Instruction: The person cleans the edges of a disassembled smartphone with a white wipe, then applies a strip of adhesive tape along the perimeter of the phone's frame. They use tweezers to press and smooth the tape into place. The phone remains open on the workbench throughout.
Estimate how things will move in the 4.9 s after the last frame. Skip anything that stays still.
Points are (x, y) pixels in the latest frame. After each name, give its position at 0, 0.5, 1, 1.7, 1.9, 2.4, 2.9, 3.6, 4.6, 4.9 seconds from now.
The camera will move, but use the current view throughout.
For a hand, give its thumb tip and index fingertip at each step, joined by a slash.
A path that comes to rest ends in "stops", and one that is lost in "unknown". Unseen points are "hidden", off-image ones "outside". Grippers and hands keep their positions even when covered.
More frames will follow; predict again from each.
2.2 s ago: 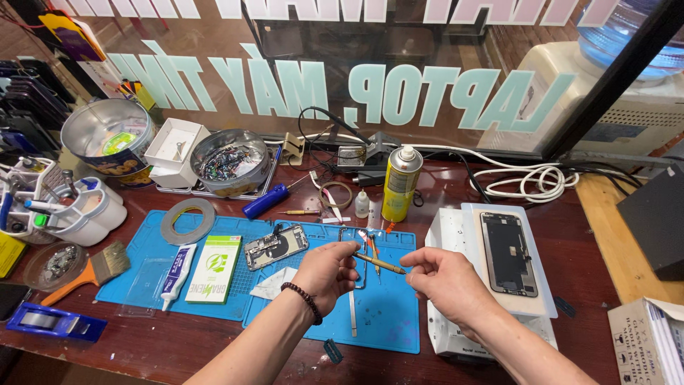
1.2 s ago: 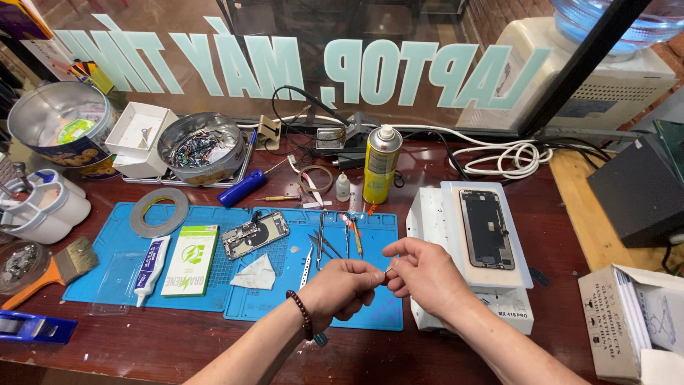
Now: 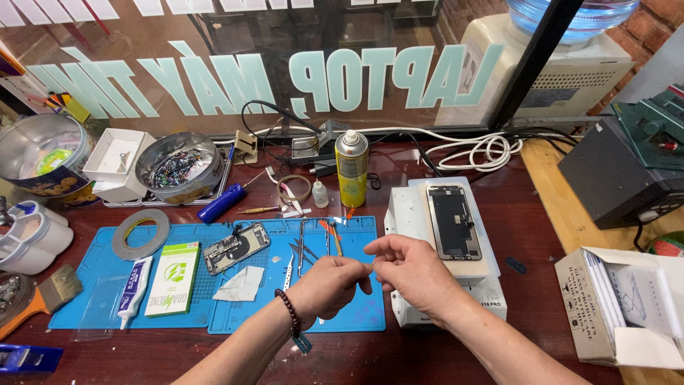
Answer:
gold precision screwdriver: hidden hidden hidden (362, 295) (356, 310) (376, 299) (370, 304) (368, 294) (270, 295) (282, 289)
left hand: (368, 270)/(365, 291) (380, 271)/(381, 283) (379, 268)/(380, 272) (388, 276)/(384, 271) (393, 279)/(381, 275) (395, 276)/(395, 277) (394, 282)/(381, 281) (356, 268)/(348, 271) (199, 263)/(205, 263) (169, 269)/(175, 268)
right hand: (375, 266)/(365, 255) (384, 265)/(376, 259) (382, 258)/(376, 251) (387, 255)/(379, 246) (388, 259)/(379, 248) (394, 259)/(387, 250) (387, 263)/(380, 253) (362, 274)/(356, 268) (237, 290)/(244, 281) (253, 286)/(264, 280)

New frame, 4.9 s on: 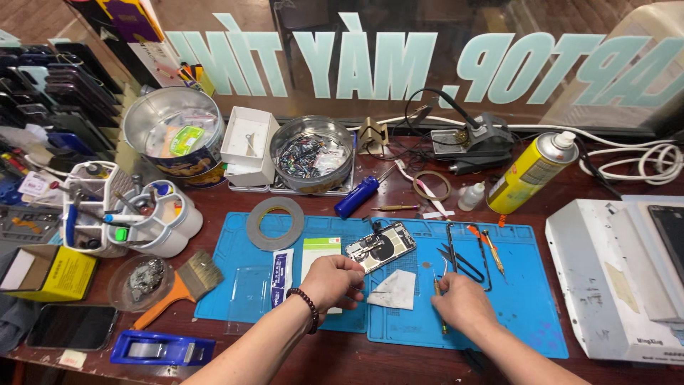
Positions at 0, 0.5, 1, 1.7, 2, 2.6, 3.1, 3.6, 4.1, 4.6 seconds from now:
thin tan tape roll: (431, 186) (431, 186) (434, 185) (533, 263) (621, 261) (644, 266) (650, 245) outside outside (660, 240)
left hand: (361, 276)/(363, 275) (412, 241)/(408, 243) (436, 192)/(440, 188) (551, 252)/(552, 255) (682, 240)/outside outside outside outside outside outside/(674, 221)
right hand: (436, 300)/(444, 292) (443, 283)/(449, 277) (525, 293)/(517, 291) (598, 247)/(564, 247) outside/(673, 246) outside outside outside outside outside

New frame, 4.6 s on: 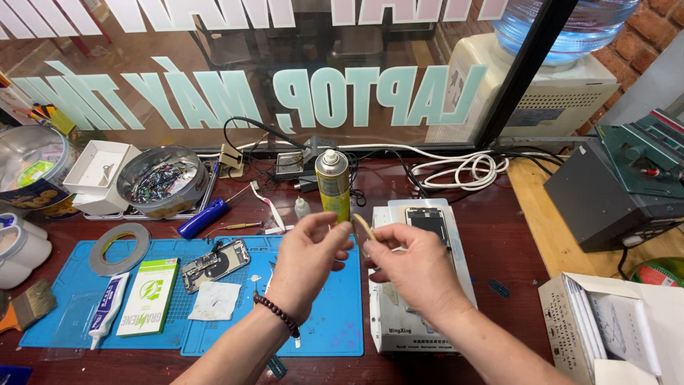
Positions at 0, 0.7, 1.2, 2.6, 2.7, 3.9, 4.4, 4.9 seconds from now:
thin tan tape roll: (364, 237) (355, 252) (341, 237) (352, 238) (353, 239) (367, 241) (386, 288) (415, 316)
left hand: (345, 230)/(339, 220) (356, 256)/(352, 234) (346, 251)/(352, 253) (372, 261)/(371, 256) (372, 261)/(371, 255) (384, 261)/(380, 257) (399, 258)/(392, 258) (424, 270)/(424, 280)
right hand: (367, 244)/(363, 245) (352, 266)/(351, 257) (366, 256)/(373, 272) (370, 248)/(372, 211) (371, 249)/(372, 212) (388, 241)/(386, 213) (421, 229)/(422, 204) (426, 228)/(421, 208)

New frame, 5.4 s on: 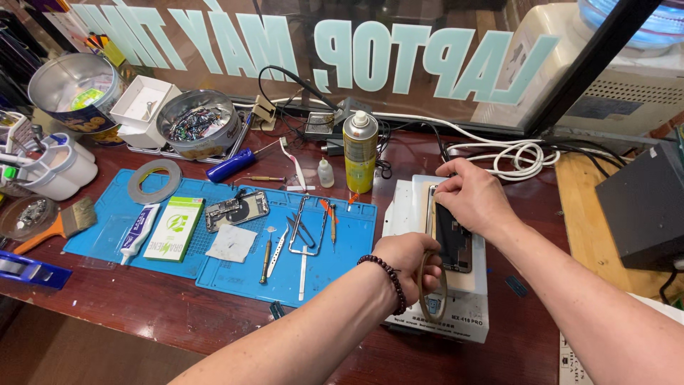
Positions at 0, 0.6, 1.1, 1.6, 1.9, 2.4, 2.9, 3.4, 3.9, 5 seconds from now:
thin tan tape roll: (432, 287) (434, 288) (434, 288) (432, 288) (431, 291) (431, 290) (430, 291) (425, 305) (422, 312) (422, 313)
left hand: (435, 243)/(434, 250) (431, 244)/(428, 248) (433, 244)/(429, 249) (431, 247)/(428, 251) (432, 247)/(429, 252) (430, 246)/(427, 252) (425, 245)/(428, 253) (432, 262)/(439, 273) (432, 271)/(435, 279) (432, 274)/(436, 280)
right hand: (438, 193)/(438, 173) (437, 192)/(437, 173) (434, 190)/(433, 171) (430, 193)/(428, 173) (446, 187)/(441, 183) (443, 198)/(436, 192) (442, 203)/(433, 201) (450, 205)/(434, 200) (452, 216)/(433, 206) (451, 239)/(431, 225)

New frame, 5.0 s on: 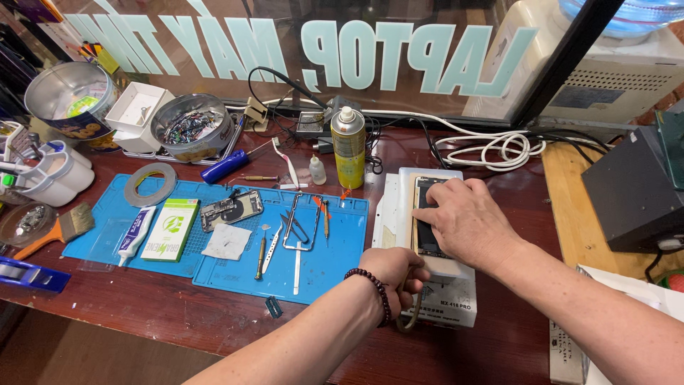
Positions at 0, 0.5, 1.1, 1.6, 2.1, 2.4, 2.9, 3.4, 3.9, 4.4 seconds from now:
right hand: (434, 225)/(414, 213) (438, 236)/(413, 224) (435, 240)/(412, 228) (435, 243)/(413, 229) (434, 253)/(413, 237) (438, 241)/(421, 230) (437, 249)/(417, 242) (433, 245)/(415, 241) (435, 241)/(416, 236) (435, 224)/(419, 218)

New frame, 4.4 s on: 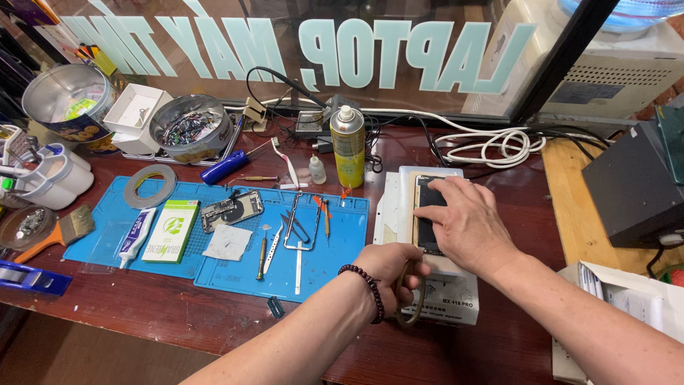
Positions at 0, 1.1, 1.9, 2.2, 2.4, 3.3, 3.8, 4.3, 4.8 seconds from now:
thin tan tape roll: (409, 294) (400, 293) (401, 284) (401, 283) (397, 283) (397, 283) (397, 283) (400, 284) (398, 289)
black snips: (296, 228) (296, 228) (296, 228) (296, 228) (296, 228) (297, 216) (390, 177) (438, 235) (440, 249)
left hand: (419, 255)/(418, 258) (417, 255)/(410, 262) (398, 273)/(389, 253) (388, 273)/(386, 246) (327, 238)/(330, 233) (301, 210)/(294, 214) (399, 185)/(388, 199) (400, 248)/(385, 255) (401, 253)/(399, 260)
right hand: (437, 222)/(420, 217) (427, 200)/(421, 188) (426, 208)/(422, 200) (418, 209)/(414, 202) (414, 203)/(409, 197) (381, 195)/(380, 189) (392, 171)/(396, 167) (437, 246)/(433, 220) (445, 258)/(438, 235)

